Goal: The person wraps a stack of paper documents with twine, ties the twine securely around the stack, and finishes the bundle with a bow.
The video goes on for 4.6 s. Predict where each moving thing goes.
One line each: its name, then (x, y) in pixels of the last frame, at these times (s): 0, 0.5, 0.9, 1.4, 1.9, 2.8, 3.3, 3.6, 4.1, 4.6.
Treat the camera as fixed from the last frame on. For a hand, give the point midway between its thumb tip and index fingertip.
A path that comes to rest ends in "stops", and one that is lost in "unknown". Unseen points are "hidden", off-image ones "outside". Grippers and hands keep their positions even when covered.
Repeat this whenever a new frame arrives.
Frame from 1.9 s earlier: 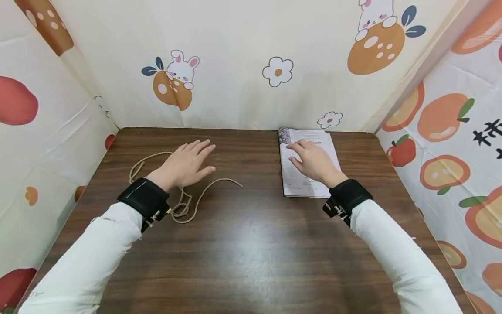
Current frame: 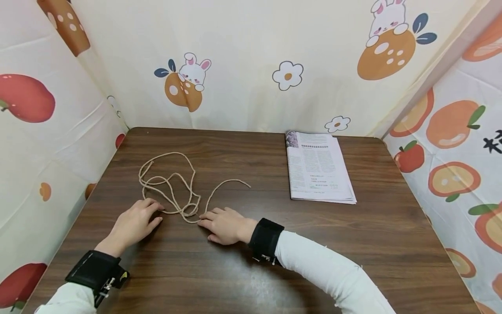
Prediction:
beige twine: (180, 185) (191, 191) (194, 192) (197, 195) (204, 199) (218, 197) (234, 200) (241, 199) (256, 200) (256, 200)
left hand: (160, 216) (157, 218) (156, 217) (158, 217) (159, 216) (162, 216) (166, 216) (169, 216) (182, 212) (194, 207)
right hand: (201, 232) (229, 225) (243, 229) (249, 230) (262, 224) (315, 202) (346, 201) (366, 201) (389, 200) (377, 194)

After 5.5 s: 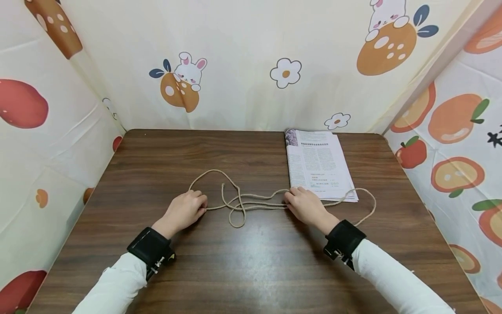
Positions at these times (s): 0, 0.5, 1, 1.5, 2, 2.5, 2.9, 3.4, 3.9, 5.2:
beige twine: (257, 203) (264, 204) (265, 203) (267, 208) (279, 206) (280, 207) (281, 208) (282, 209) (279, 211) (272, 223)
left hand: (202, 211) (187, 213) (163, 217) (154, 217) (179, 212) (223, 213) (224, 212) (196, 208) (162, 214) (202, 209)
right hand: (289, 205) (317, 199) (354, 201) (373, 203) (356, 200) (299, 205) (293, 211) (323, 204) (350, 203) (348, 205)

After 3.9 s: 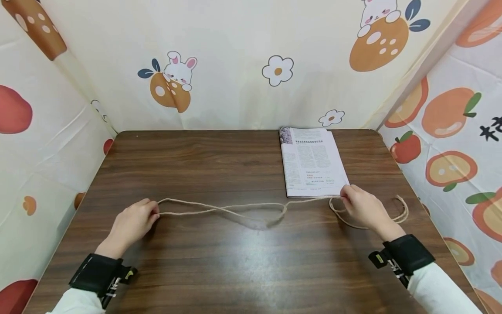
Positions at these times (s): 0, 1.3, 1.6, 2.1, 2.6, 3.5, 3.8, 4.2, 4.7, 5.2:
beige twine: (275, 211) (268, 223) (268, 223) (266, 214) (263, 211) (266, 207) (267, 202) (267, 201) (265, 200) (271, 200)
left hand: (155, 218) (196, 212) (221, 214) (197, 214) (169, 214) (158, 209) (157, 205) (152, 203) (144, 204) (180, 195)
right hand: (345, 200) (343, 202) (345, 206) (338, 210) (337, 213) (361, 205) (366, 202) (366, 199) (362, 198) (356, 189)

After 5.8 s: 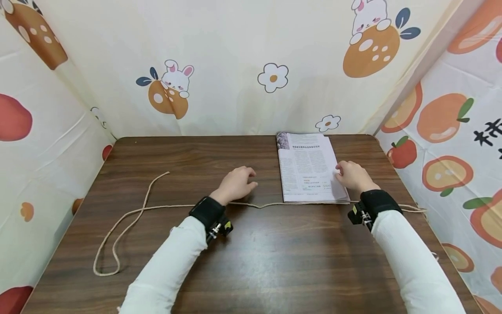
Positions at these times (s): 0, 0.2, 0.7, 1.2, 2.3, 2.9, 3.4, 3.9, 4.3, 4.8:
stack of printed paper documents: (310, 167) (310, 167) (310, 167) (309, 168) (310, 166) (305, 163) (286, 168) (263, 187) (259, 202) (256, 211)
left hand: (256, 180) (265, 176) (277, 174) (284, 172) (287, 170) (280, 166) (257, 171) (230, 194) (224, 211) (224, 221)
right hand: (339, 172) (338, 169) (338, 169) (341, 176) (333, 169) (328, 164) (312, 170) (292, 189) (287, 205) (285, 214)

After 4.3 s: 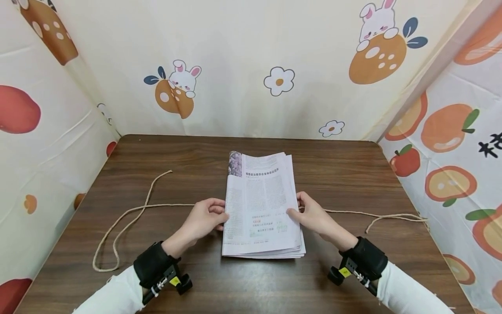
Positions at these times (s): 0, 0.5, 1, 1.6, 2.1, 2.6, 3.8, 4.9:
beige twine: (184, 205) (184, 205) (184, 205) (184, 205) (184, 205) (184, 205) (209, 205) (237, 197)
stack of printed paper documents: (262, 204) (259, 213) stops
left hand: (227, 212) (227, 222) (225, 223) (220, 222) (186, 211) (152, 204) (146, 190) (228, 201)
right hand: (290, 208) (288, 217) (291, 220) (294, 215) (295, 209) (290, 211) (284, 214) (248, 201)

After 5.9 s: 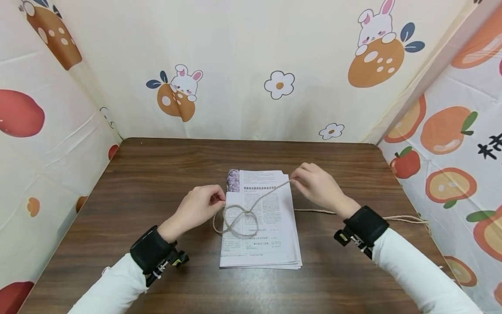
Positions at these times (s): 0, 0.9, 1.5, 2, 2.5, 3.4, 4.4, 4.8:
beige twine: (253, 208) (288, 195) (297, 191) (298, 190) (298, 191) (297, 189) (298, 194) (298, 193)
left hand: (223, 204) (214, 213) (216, 214) (217, 216) (220, 215) (219, 216) (222, 219) (224, 221)
right hand: (293, 181) (360, 167) (369, 172) (339, 187) (329, 200) (361, 178) (368, 183) (381, 199)

